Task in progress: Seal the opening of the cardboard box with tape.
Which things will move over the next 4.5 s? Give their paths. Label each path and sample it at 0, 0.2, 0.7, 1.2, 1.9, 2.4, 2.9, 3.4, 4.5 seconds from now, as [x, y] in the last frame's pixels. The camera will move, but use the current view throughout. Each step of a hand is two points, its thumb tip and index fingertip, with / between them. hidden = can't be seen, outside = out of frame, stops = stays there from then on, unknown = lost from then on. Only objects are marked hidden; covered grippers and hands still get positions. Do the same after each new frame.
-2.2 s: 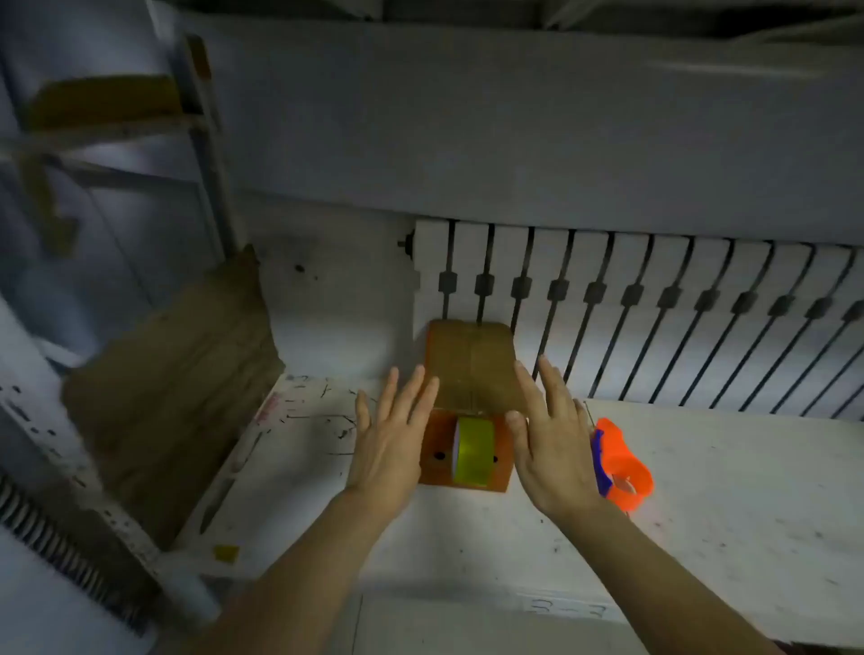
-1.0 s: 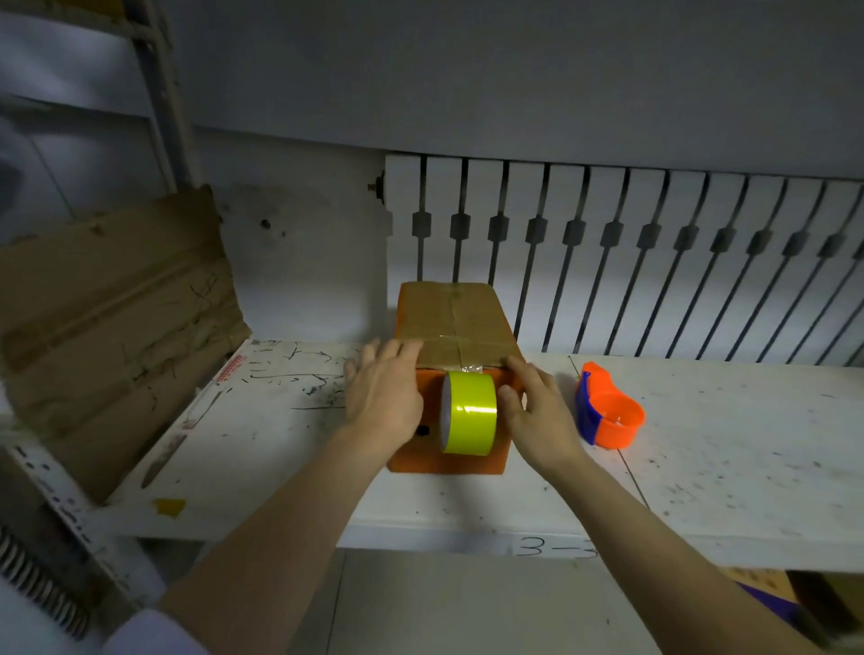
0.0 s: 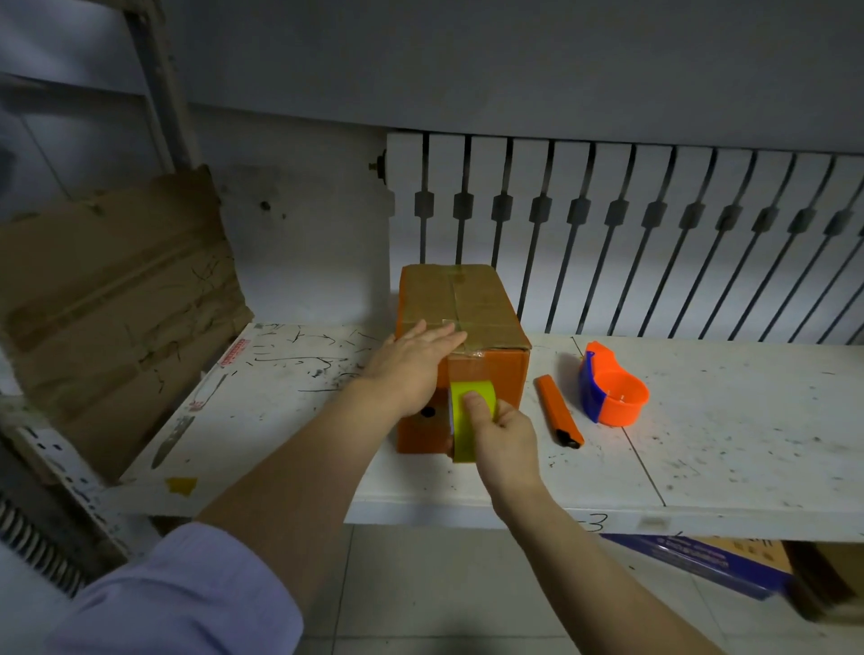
yellow tape roll: [470, 419] [471, 447] [470, 459] [471, 490] [477, 505] [467, 504] [470, 490] [476, 491] [481, 489]
orange utility knife: [558, 411] [558, 411] [558, 411] [558, 411] [553, 405] [557, 421] [574, 426] [555, 413] [537, 409]
left hand: [409, 371]/[465, 319] [406, 370]/[465, 318] [407, 372]/[464, 320] [437, 395]/[414, 387] [493, 458]/[489, 448] [489, 460]/[484, 448] [492, 460]/[487, 446] [499, 451]/[493, 448] [474, 428]/[482, 441]
right hand: [470, 387]/[457, 405] [472, 405]/[460, 424] [469, 434]/[460, 451] [493, 462]/[479, 482] [544, 427]/[551, 407] [566, 445]/[567, 445] [575, 452]/[559, 425] [574, 430]/[563, 426] [544, 399]/[541, 384]

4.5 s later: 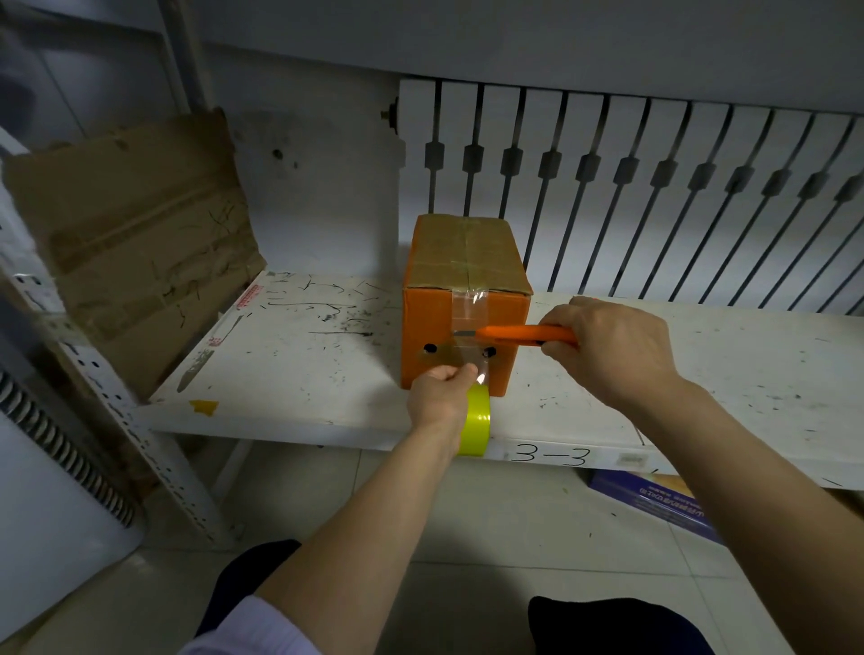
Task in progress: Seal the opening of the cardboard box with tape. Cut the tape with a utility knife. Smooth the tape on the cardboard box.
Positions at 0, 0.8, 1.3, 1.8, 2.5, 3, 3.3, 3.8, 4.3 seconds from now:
yellow tape roll: [475, 421] [473, 419] [456, 433] [317, 383] [327, 381] [328, 374] [323, 370] [338, 381] [338, 381]
orange utility knife: [527, 335] [530, 341] [544, 374] [502, 400] [471, 400] [472, 396] [486, 395] stops
left hand: [471, 360]/[478, 373] [468, 360]/[473, 378] [452, 384]/[458, 387] [359, 379]/[362, 366] [363, 391]/[368, 381] [374, 383]/[372, 348] [375, 380]/[366, 330] [448, 327]/[444, 304] [459, 310]/[455, 302]
right hand: [535, 331]/[535, 320] [543, 334]/[543, 327] [562, 373]/[564, 371] [528, 411]/[521, 386] [493, 419]/[494, 397] [506, 394]/[506, 388] [503, 385]/[505, 381] [516, 320]/[519, 286] [504, 313]/[480, 273]

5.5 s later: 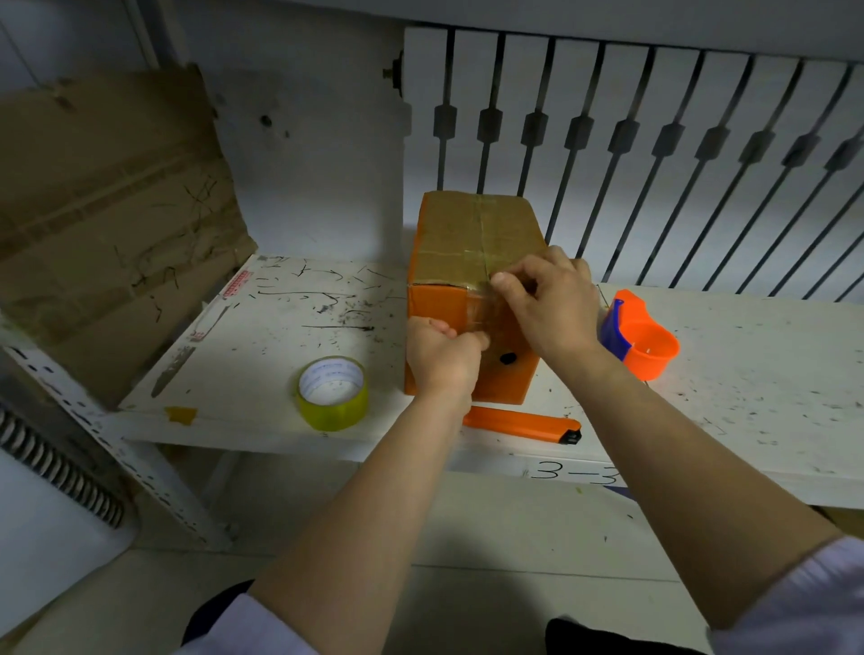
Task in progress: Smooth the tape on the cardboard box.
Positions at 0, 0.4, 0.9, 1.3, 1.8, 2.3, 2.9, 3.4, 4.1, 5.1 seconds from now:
orange cardboard box: [477, 293] [474, 292] [474, 292] [475, 293] [474, 293] [479, 293] [478, 293] [477, 293] [479, 293] [471, 268]
left hand: [483, 334]/[450, 325] [483, 330]/[443, 324] [477, 330]/[442, 324] [482, 330]/[443, 325] [465, 337]/[433, 335] [487, 299]/[468, 254] [472, 311]/[461, 256] [477, 327]/[463, 260] [477, 316]/[463, 260] [427, 297]/[446, 218]
right hand: [495, 269]/[501, 273] [467, 282]/[497, 269] [461, 291]/[504, 270] [493, 292]/[502, 269] [483, 307]/[501, 272] [484, 316]/[503, 271] [474, 330]/[505, 270] [496, 291]/[502, 273] [479, 327]/[503, 270] [505, 301]/[494, 237]

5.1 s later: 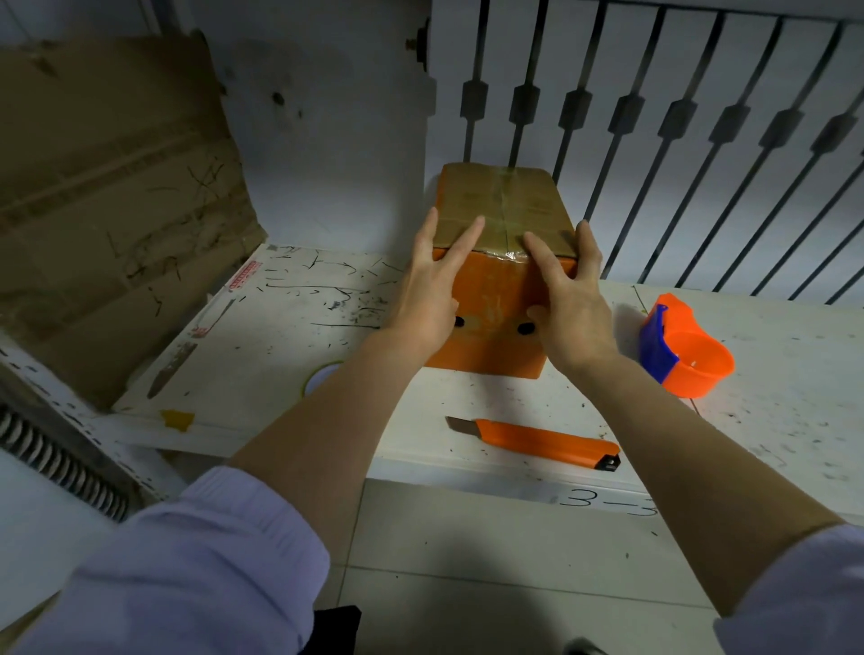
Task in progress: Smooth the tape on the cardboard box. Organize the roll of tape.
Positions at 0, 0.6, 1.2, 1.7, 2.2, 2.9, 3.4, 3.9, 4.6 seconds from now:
yellow tape roll: [321, 381] [333, 416] [318, 406] [359, 432] [406, 456] [414, 469] [405, 440] stops
left hand: [449, 300]/[476, 209] [333, 374]/[338, 373] [354, 407]/[355, 401] [374, 422]/[377, 421] [398, 442]/[407, 421] [412, 449]/[417, 429] [421, 424]/[419, 420] [409, 402]/[385, 332] [392, 388]/[397, 366]
right hand: [538, 306]/[530, 232] [467, 368]/[461, 339] [443, 390]/[429, 373] [455, 387]/[440, 360] [465, 369]/[439, 361] [471, 368]/[459, 385] [485, 338]/[457, 361] [430, 420]/[417, 406] [435, 425]/[425, 408]

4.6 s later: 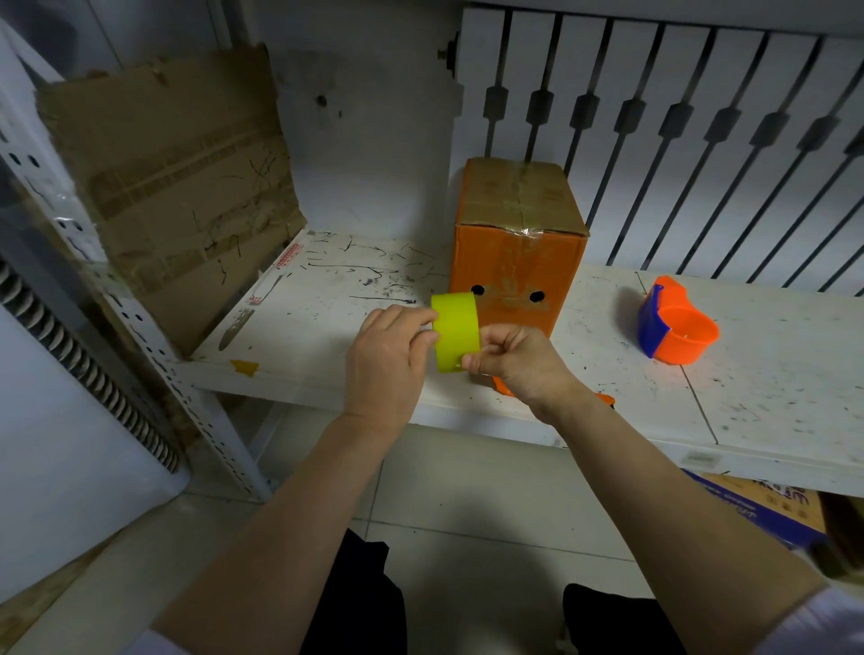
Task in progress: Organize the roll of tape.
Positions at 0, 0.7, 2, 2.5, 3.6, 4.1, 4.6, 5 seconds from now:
yellow tape roll: [455, 331] [451, 340] [456, 321] [458, 315] [462, 327] [460, 327] [455, 313] [460, 313]
left hand: [432, 326]/[434, 314] [429, 332]/[428, 338] [428, 325]/[428, 323] [418, 314]/[423, 319] [453, 337]/[459, 331] [434, 328]/[436, 322] [427, 317]/[427, 303] [430, 318]/[433, 312]
right hand: [462, 362]/[454, 351] [444, 367]/[467, 366] [453, 358]/[470, 354] [450, 350]/[466, 350] [459, 353]/[481, 365] [448, 353]/[472, 358] [444, 343]/[470, 349] [451, 343]/[472, 346]

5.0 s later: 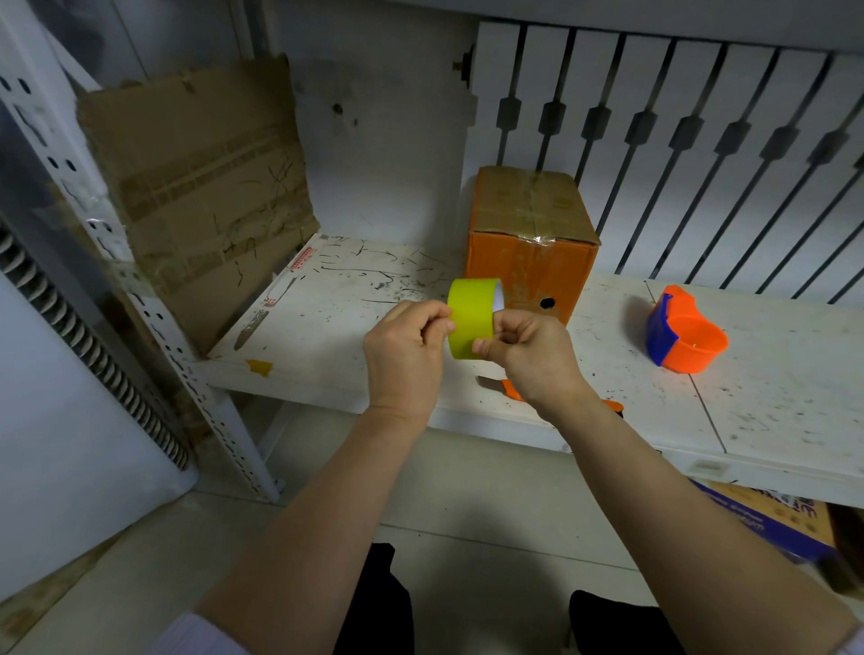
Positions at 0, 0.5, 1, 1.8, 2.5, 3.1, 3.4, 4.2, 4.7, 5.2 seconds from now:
yellow tape roll: [474, 317] [476, 314] [475, 319] [484, 323] [480, 330] [472, 315] [475, 310] [479, 316] [479, 334] [476, 338]
left hand: [444, 321]/[448, 316] [447, 316]/[448, 307] [448, 322]/[440, 311] [434, 346]/[435, 355] [451, 329]/[452, 322] [448, 324]/[437, 318] [439, 321]/[443, 318] [442, 321]/[434, 326] [460, 327]/[447, 297] [448, 323]/[452, 327]
right hand: [464, 347]/[484, 351] [472, 337]/[489, 338] [468, 346]/[481, 352] [486, 342]/[479, 339] [474, 339]/[479, 344] [467, 335]/[473, 331] [478, 329]/[481, 337] [484, 338]/[481, 335] [481, 344]/[485, 354] [460, 346]/[478, 360]

